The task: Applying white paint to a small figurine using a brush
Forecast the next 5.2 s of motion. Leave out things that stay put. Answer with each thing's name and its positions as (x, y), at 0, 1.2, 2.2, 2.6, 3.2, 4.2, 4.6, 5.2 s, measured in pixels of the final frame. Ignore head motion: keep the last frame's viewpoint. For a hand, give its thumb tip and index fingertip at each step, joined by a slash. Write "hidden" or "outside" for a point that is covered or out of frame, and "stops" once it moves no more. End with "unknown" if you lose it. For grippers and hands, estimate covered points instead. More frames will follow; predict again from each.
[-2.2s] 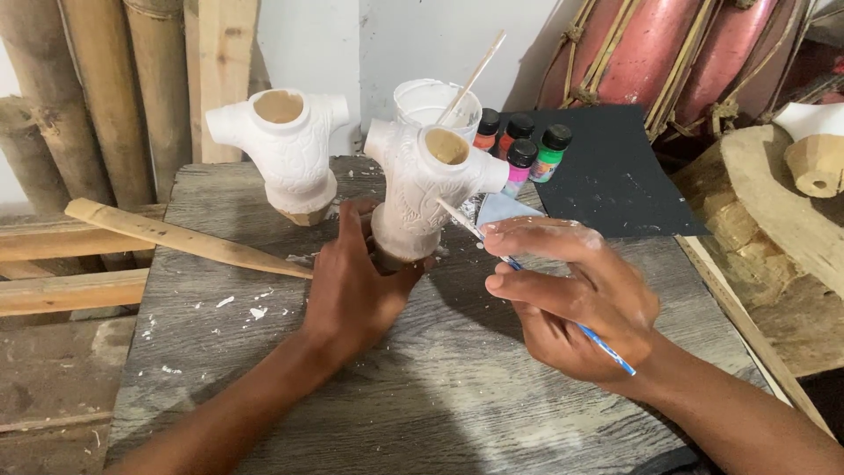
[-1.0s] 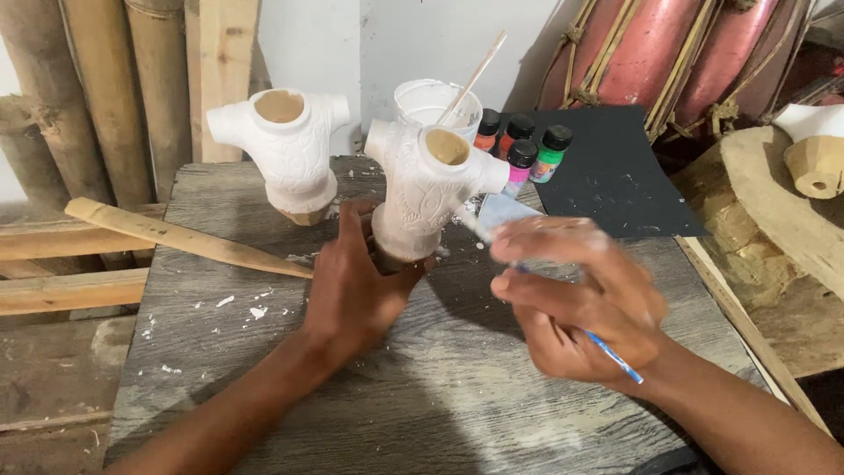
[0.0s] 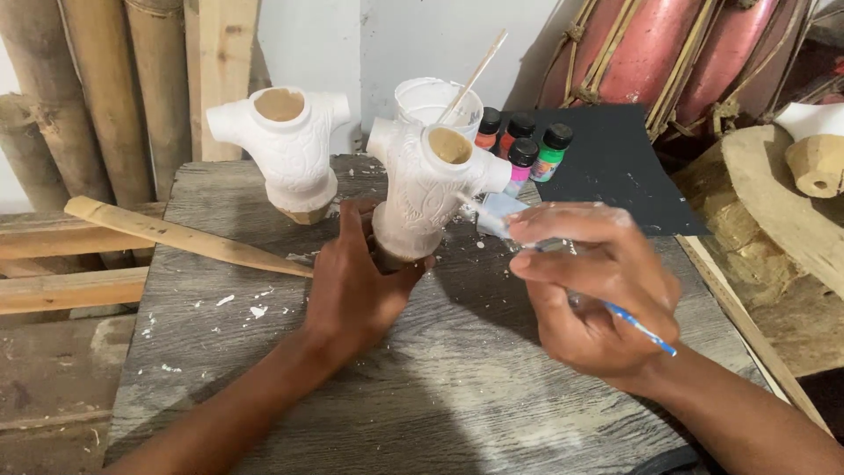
blue-handled paintbrush: (567, 272) (582, 267) (570, 263) (574, 262) (576, 268) (569, 265) (577, 253) (579, 256)
right hand: (536, 252)/(527, 268) (551, 258)/(551, 260) (541, 259)/(538, 258) (546, 262)/(541, 258) (544, 260)/(544, 260) (544, 260)/(539, 261) (547, 248)/(545, 247) (549, 241)/(547, 253)

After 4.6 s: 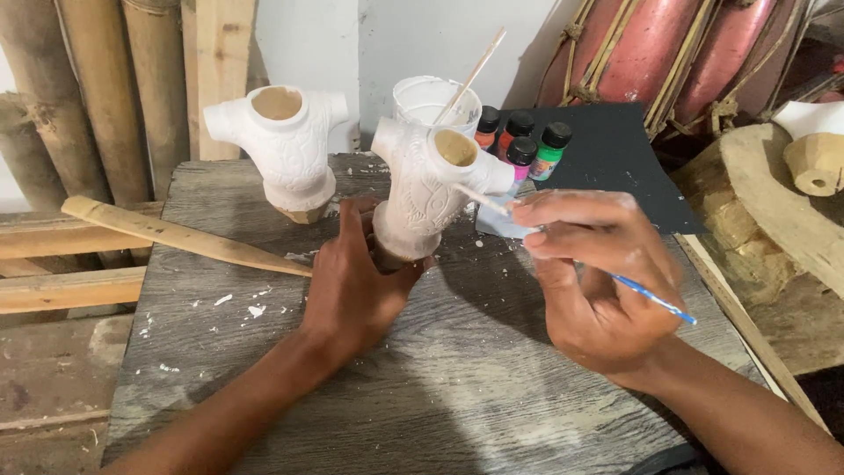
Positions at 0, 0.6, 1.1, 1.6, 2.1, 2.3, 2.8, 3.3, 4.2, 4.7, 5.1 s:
blue-handled paintbrush: (575, 252) (577, 255) (584, 259) (586, 257) (594, 254) (596, 241) (602, 235) (597, 251) (587, 259) (579, 263) (587, 264)
right hand: (546, 247)/(543, 246) (547, 240)/(545, 252) (553, 246)/(549, 244) (553, 245)/(548, 242) (562, 235)/(557, 241) (562, 219)/(557, 230) (561, 209)/(559, 222) (548, 221)/(555, 236) (549, 232)/(531, 248) (541, 230)/(527, 253) (542, 243)/(536, 258)

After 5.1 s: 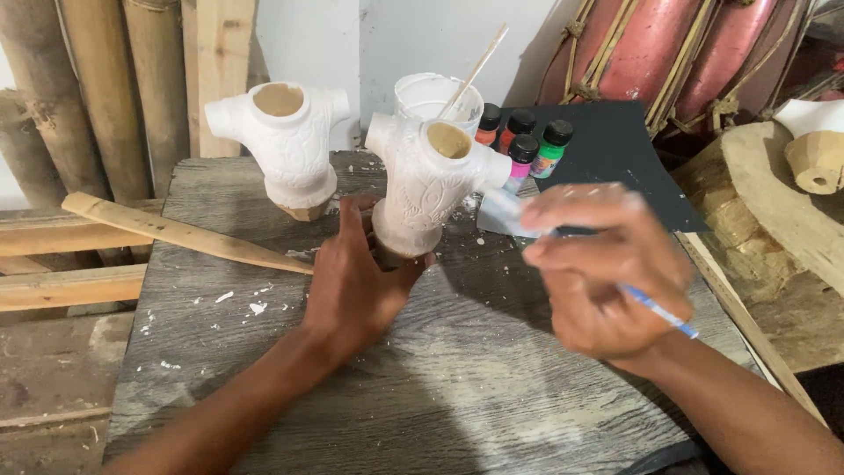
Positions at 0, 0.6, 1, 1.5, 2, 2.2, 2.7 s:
blue-handled paintbrush: (589, 263) (565, 260) (564, 267) (597, 255) (582, 269) (582, 279) (596, 251)
right hand: (544, 241)/(538, 256) (532, 246)/(523, 262) (528, 249)/(524, 269) (554, 236)/(555, 244) (539, 236)/(530, 254) (541, 250)/(531, 264) (561, 244)/(555, 244)

